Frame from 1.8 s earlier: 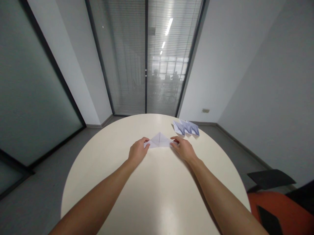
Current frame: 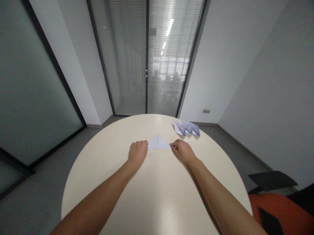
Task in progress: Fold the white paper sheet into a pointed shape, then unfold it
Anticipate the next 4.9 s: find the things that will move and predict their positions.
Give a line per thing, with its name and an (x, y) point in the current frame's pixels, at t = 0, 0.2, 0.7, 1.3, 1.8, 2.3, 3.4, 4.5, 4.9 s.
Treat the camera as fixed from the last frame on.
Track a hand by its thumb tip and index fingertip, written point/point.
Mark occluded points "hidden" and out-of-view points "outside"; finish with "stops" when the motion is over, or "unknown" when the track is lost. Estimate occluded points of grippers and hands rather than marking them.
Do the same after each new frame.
white folded paper sheet: (158, 143) (158, 143) (158, 143) (158, 143) (158, 143) (158, 143) (161, 144) (159, 147) (159, 150)
left hand: (147, 147)/(147, 147) (149, 149)/(147, 148) (148, 148)/(147, 149) (148, 148)/(146, 149) (148, 148)/(146, 149) (148, 146)/(146, 149) (150, 145)/(151, 145) (148, 149)/(154, 143) (158, 155)/(158, 148)
right hand: (173, 146)/(170, 147) (171, 146)/(171, 149) (170, 147)/(170, 148) (170, 148)/(169, 149) (170, 148)/(169, 147) (170, 145)/(169, 146) (175, 140)/(168, 137) (161, 156)/(155, 152) (163, 150)/(160, 146)

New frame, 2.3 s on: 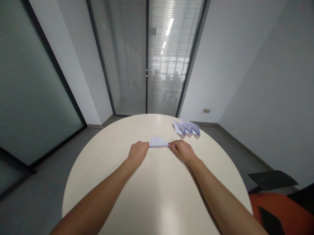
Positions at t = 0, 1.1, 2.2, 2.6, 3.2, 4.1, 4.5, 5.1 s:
white folded paper sheet: (158, 142) (161, 144) (159, 147) (159, 150) (161, 153) (161, 153) (159, 148) (159, 148)
left hand: (148, 146)/(146, 149) (150, 145)/(151, 144) (149, 148)/(154, 143) (158, 155)/(159, 148) (160, 157)/(163, 153) (159, 156)/(161, 149) (158, 152)/(158, 148) (156, 151)/(157, 146)
right hand: (170, 145)/(169, 146) (175, 140)/(169, 137) (161, 156)/(155, 151) (164, 150)/(160, 146) (164, 153)/(161, 146) (163, 152)/(162, 143) (160, 156)/(162, 143) (158, 161)/(155, 148)

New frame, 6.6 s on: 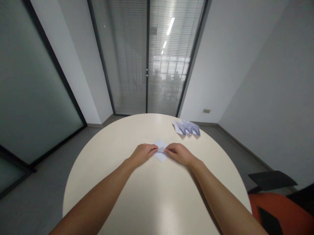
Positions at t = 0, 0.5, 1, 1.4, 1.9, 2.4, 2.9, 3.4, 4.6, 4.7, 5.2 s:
white folded paper sheet: (161, 151) (161, 153) (161, 154) (161, 154) (162, 156) (162, 156) (162, 157) (163, 157) (160, 149) stops
right hand: (165, 151)/(165, 153) (167, 148)/(166, 151) (167, 148)/(164, 151) (167, 150)/(162, 145) (166, 150)/(161, 148) (166, 150)/(162, 147) (166, 150)/(163, 148) (165, 148)/(163, 141) (168, 153)/(161, 153) (166, 153)/(160, 151) (165, 147)/(167, 152)

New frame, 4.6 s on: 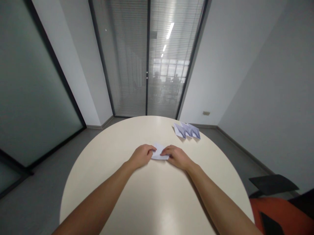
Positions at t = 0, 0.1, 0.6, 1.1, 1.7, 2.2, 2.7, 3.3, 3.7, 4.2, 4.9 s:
left hand: (151, 151)/(157, 151) (155, 153)/(158, 151) (154, 151)/(155, 154) (153, 152)/(157, 145) (156, 154)/(159, 152) (157, 155)/(158, 153) (156, 156)/(158, 155) (153, 155)/(154, 155) (149, 154)/(150, 158) (150, 154)/(152, 155) (150, 151)/(154, 149)
right hand: (167, 157)/(160, 156) (166, 156)/(159, 155) (165, 150)/(166, 155) (164, 151)/(162, 144) (159, 157)/(156, 147) (165, 156)/(160, 152) (167, 156)/(166, 154) (168, 155)/(165, 155) (171, 156)/(168, 157) (171, 155)/(167, 155) (170, 149)/(167, 144)

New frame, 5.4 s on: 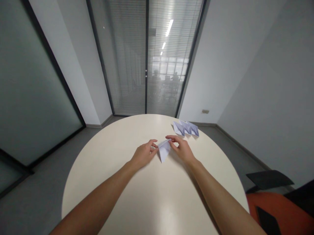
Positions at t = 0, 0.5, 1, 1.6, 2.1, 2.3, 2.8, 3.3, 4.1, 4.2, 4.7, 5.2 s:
white folded paper sheet: (164, 149) (161, 149) (161, 150) (161, 151) (160, 151) (160, 152) (160, 150) (161, 148) (162, 144) (162, 144) (161, 139) (160, 142)
left hand: (157, 149)/(158, 141) (155, 147)/(156, 145) (158, 152)/(158, 153) (159, 154)/(160, 149) (159, 153)/(160, 149) (158, 152)/(160, 147) (156, 149)/(158, 140) (161, 145)/(162, 145) (153, 140)/(154, 140) (152, 139)/(153, 139) (148, 136)/(147, 137) (144, 137)/(143, 136)
right hand: (170, 142)/(166, 138) (167, 150)/(161, 147) (163, 155)/(158, 146) (160, 156)/(158, 145) (162, 156)/(159, 145) (162, 157)/(158, 144) (161, 153)/(161, 138) (163, 145)/(162, 144) (170, 138)/(168, 139) (171, 138)/(169, 138) (175, 135)/(175, 136) (175, 137)/(175, 139)

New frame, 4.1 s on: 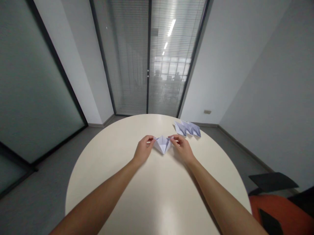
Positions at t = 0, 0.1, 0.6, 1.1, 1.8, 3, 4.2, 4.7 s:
white folded paper sheet: (163, 144) (163, 144) (162, 139) (161, 142) (161, 146) (161, 143) (174, 126) (173, 128)
left hand: (155, 140)/(155, 140) (153, 139)/(154, 139) (149, 136)/(149, 137) (146, 137)/(145, 136) (158, 152)/(158, 145) (156, 150)/(151, 140) unknown
right hand: (171, 138)/(169, 139) (172, 138)/(171, 138) (177, 135)/(176, 136) (176, 137)/(176, 139) (172, 144)/(170, 141) (168, 150)/(167, 140) (173, 135)/(170, 130) (166, 139)/(163, 137)

